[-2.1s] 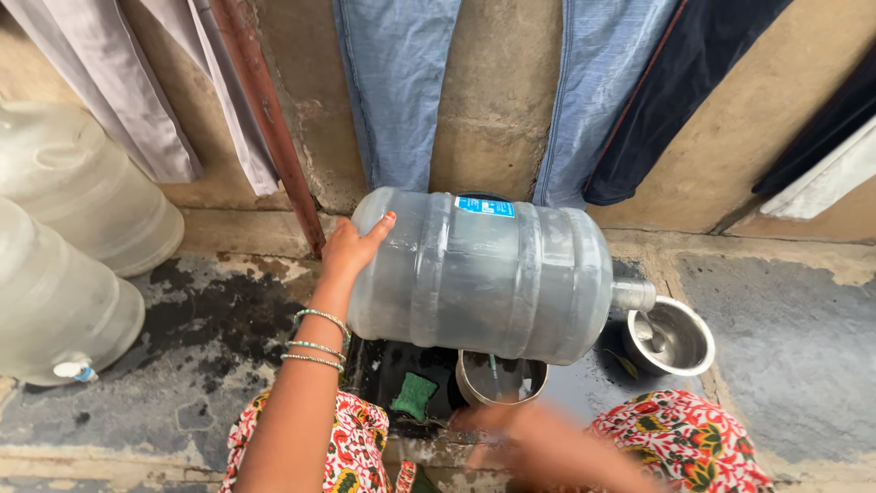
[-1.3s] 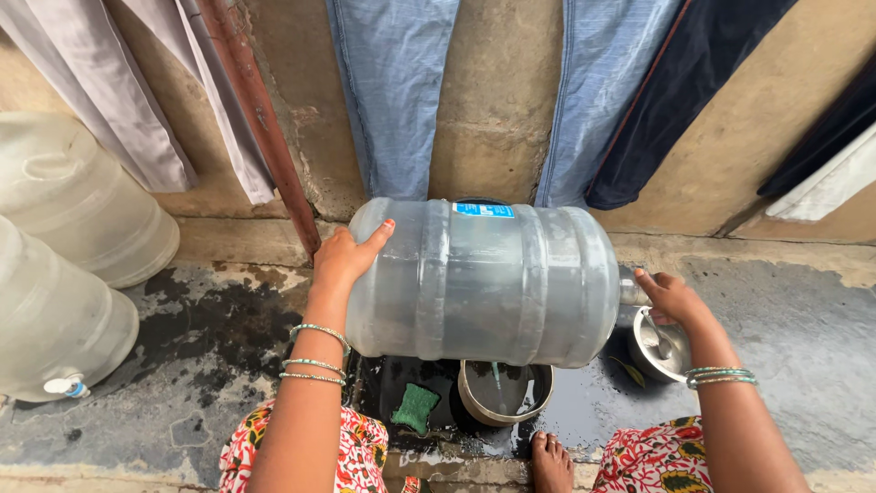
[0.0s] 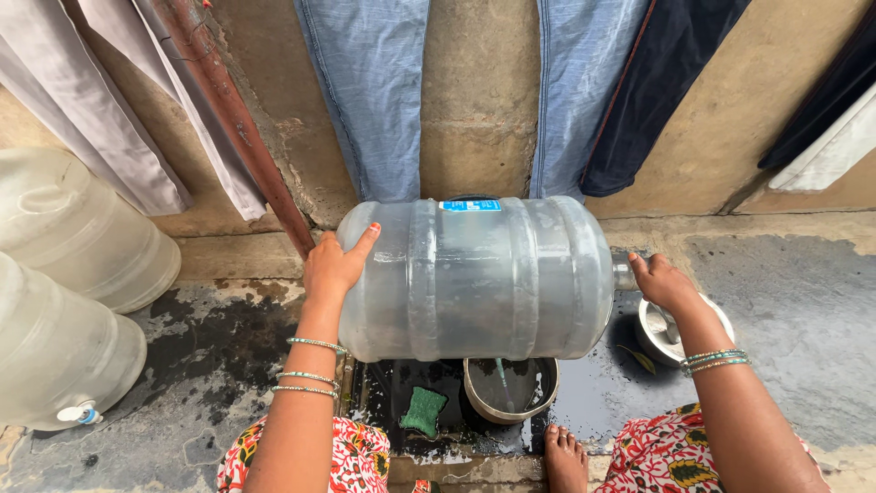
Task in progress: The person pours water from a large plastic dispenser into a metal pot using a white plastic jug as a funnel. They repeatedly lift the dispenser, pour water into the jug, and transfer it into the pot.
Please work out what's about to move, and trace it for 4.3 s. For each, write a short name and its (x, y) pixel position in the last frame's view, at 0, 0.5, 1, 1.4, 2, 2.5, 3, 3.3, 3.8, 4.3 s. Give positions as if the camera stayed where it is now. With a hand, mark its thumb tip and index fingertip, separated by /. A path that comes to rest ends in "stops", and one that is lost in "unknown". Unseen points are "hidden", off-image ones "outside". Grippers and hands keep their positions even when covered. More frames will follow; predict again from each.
left hand: (379, 230)/(337, 247) (378, 228)/(334, 227) (378, 227)/(338, 227) (378, 230)/(340, 231) (379, 230)/(341, 232) (378, 231)/(338, 230) (375, 243)/(342, 247) (371, 236)/(354, 263) stops
right hand: (631, 253)/(649, 273) (628, 250)/(652, 261) (625, 245)/(647, 258) (624, 247)/(648, 260) (626, 247)/(648, 259) (625, 254)/(648, 263) (622, 251)/(624, 278) (623, 262)/(625, 285) stops

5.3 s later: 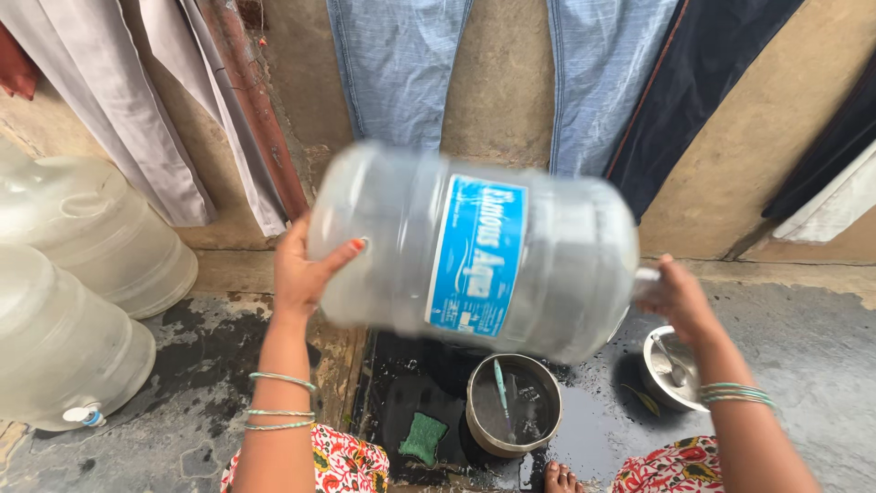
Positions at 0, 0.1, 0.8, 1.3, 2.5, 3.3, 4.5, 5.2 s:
large clear water bottle with blue label: (475, 253) (479, 235) (485, 227) (470, 311) (484, 232) (473, 241) (456, 322) (464, 321)
left hand: (356, 242)/(337, 218) (332, 237)/(325, 203) (323, 229)/(321, 213) (371, 250)/(347, 260) (332, 231)/(333, 207) (364, 240)/(324, 213) (360, 260)/(329, 277) (369, 257)/(337, 274)
right hand: (664, 253)/(642, 271) (678, 249)/(655, 261) (680, 259)/(661, 264) (634, 293)/(616, 321) (701, 238)/(666, 260) (676, 252)/(649, 269) (621, 289)/(613, 331) (626, 290)/(616, 310)

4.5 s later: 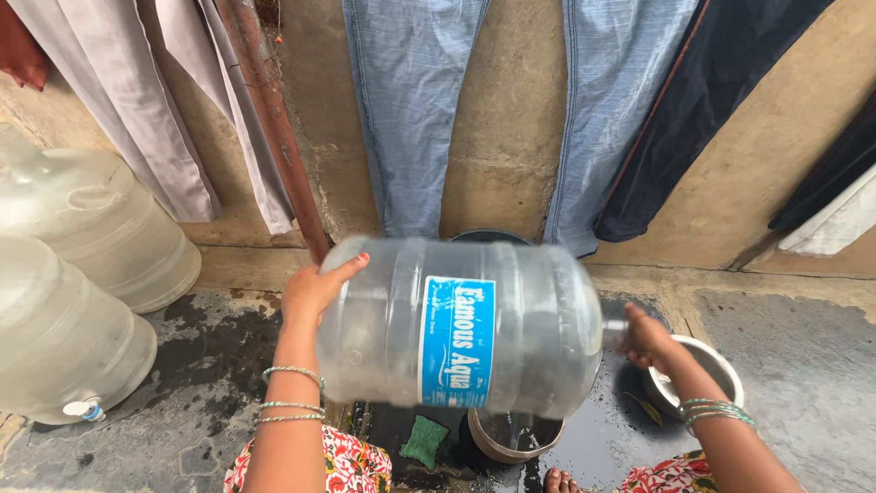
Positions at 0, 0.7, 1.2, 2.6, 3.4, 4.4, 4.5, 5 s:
large clear water bottle with blue label: (460, 326) (469, 325) (486, 246) (479, 268) (472, 295) (468, 242) (474, 234) (469, 310)
left hand: (366, 262)/(334, 278) (375, 259)/(342, 275) (356, 249)/(332, 214) (364, 250)/(334, 231) (364, 250)/(350, 245) (325, 240)/(312, 216) (343, 237)/(318, 200) (384, 249)/(337, 256)
right hand: (627, 297)/(617, 339) (632, 298)/(620, 318) (690, 263)/(658, 274) (666, 276)/(648, 285) (658, 288)/(638, 299) (663, 284)/(646, 290) (669, 275)/(649, 281) (632, 313)/(620, 319)

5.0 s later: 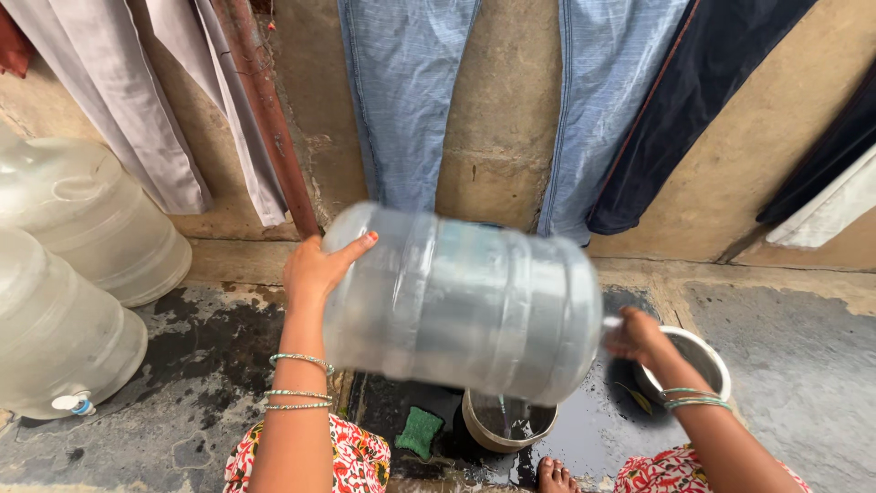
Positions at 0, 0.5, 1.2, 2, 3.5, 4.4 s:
large clear water bottle with blue label: (463, 301) (473, 259) (468, 240) (470, 234) (476, 222) (478, 230)
left hand: (379, 240)/(331, 248) (373, 231)/(334, 218) (334, 216)/(309, 207) (300, 216)/(308, 207) (285, 205)/(296, 203) (317, 210)/(305, 195)
right hand: (622, 304)/(610, 311) (653, 284)/(626, 305) (663, 257)/(643, 265) (680, 254)/(657, 264) (697, 250)/(666, 260) (669, 265)/(660, 274)

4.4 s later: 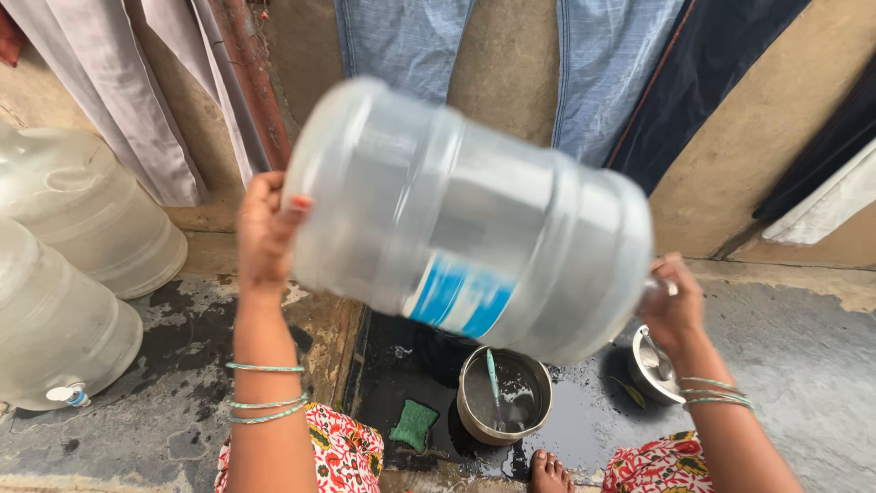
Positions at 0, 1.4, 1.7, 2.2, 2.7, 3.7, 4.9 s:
large clear water bottle with blue label: (471, 225) (478, 252) (481, 229) (469, 320) (452, 319) (448, 311) (523, 242)
left hand: (308, 204)/(297, 188) (353, 221)/(339, 221) (333, 220)/(329, 196) (388, 255)/(343, 270) (364, 246)/(323, 265) (343, 254)/(314, 278) (612, 245)/(557, 109)
right hand: (661, 261)/(652, 270) (678, 256)/(661, 263) (686, 260)/(650, 271) (618, 309)/(607, 335) (638, 282)/(618, 299) (503, 395)/(509, 375) (513, 358)/(487, 351)

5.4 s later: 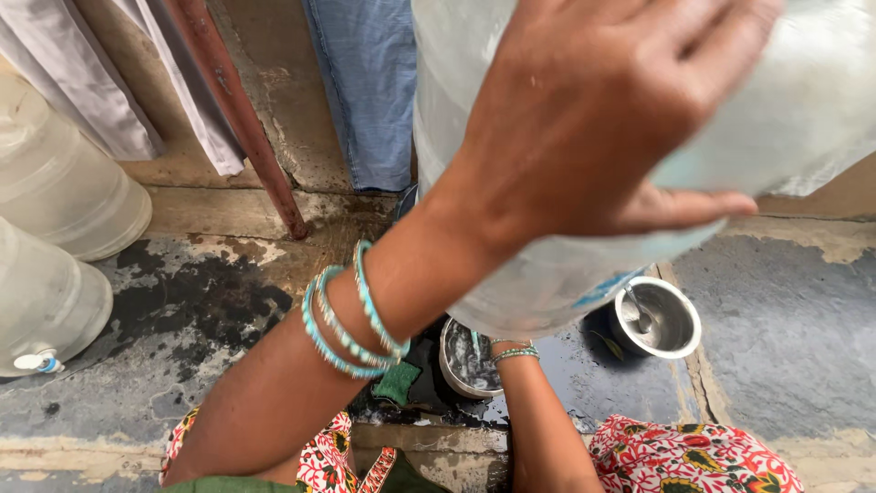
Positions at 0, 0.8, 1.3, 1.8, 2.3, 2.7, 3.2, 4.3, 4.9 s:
large clear water bottle with blue label: (589, 137) (604, 144) (647, 184) (643, 194) (595, 173) (610, 118) (659, 126) (619, 175) (250, 272)
left hand: (751, 201)/outside (791, 278)/(799, 146) (465, 223)/(439, 218) (537, 281)/(529, 280) (560, 267)/(545, 265) (565, 251)/(547, 245) (579, 250)/(562, 243) (544, 286)/(532, 278) (413, 189)/(423, 185)
right hand: (516, 270)/(494, 261) (526, 279)/(507, 269) (534, 289)/(518, 277) (544, 298)/(531, 286) (533, 276)/(522, 263) (526, 263)/(513, 250) (541, 254)/(528, 244) (536, 287)/(522, 281) (473, 324)/(473, 311)

